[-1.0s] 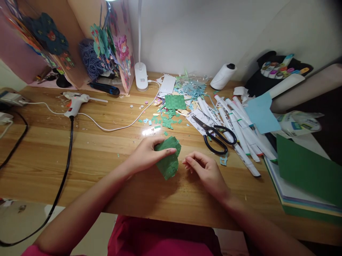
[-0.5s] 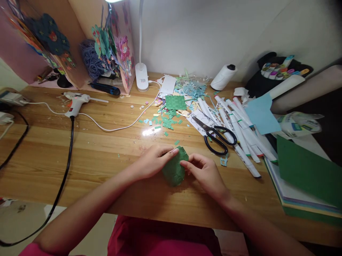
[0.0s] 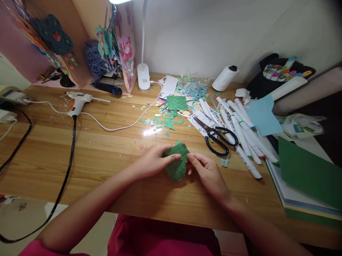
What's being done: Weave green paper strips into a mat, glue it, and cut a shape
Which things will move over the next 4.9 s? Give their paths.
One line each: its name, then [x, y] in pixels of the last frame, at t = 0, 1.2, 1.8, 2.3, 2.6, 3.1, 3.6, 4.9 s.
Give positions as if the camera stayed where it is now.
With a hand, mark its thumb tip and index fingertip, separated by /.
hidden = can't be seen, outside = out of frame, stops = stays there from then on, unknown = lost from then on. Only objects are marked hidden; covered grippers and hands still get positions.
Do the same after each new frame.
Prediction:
green woven paper mat: [177, 161] [177, 156] [178, 155] [182, 146] [174, 136] [169, 132] [172, 136] [170, 139]
black scissors: [214, 136] [214, 136] [214, 136] [214, 136] [213, 135] [227, 139] [193, 174] [193, 176]
left hand: [182, 156]/[180, 160] [179, 152]/[179, 139] [154, 125]/[154, 126] [184, 149]/[181, 153] [176, 139]/[175, 140] [170, 135]/[169, 132] [177, 139]/[175, 136] [174, 143]/[171, 141]
right hand: [187, 155]/[186, 166] [183, 158]/[185, 163] [185, 157]/[186, 162] [189, 152]/[187, 155] [215, 140]/[217, 133] [225, 139]/[211, 147] [200, 167]/[177, 176] [209, 176]/[183, 186]

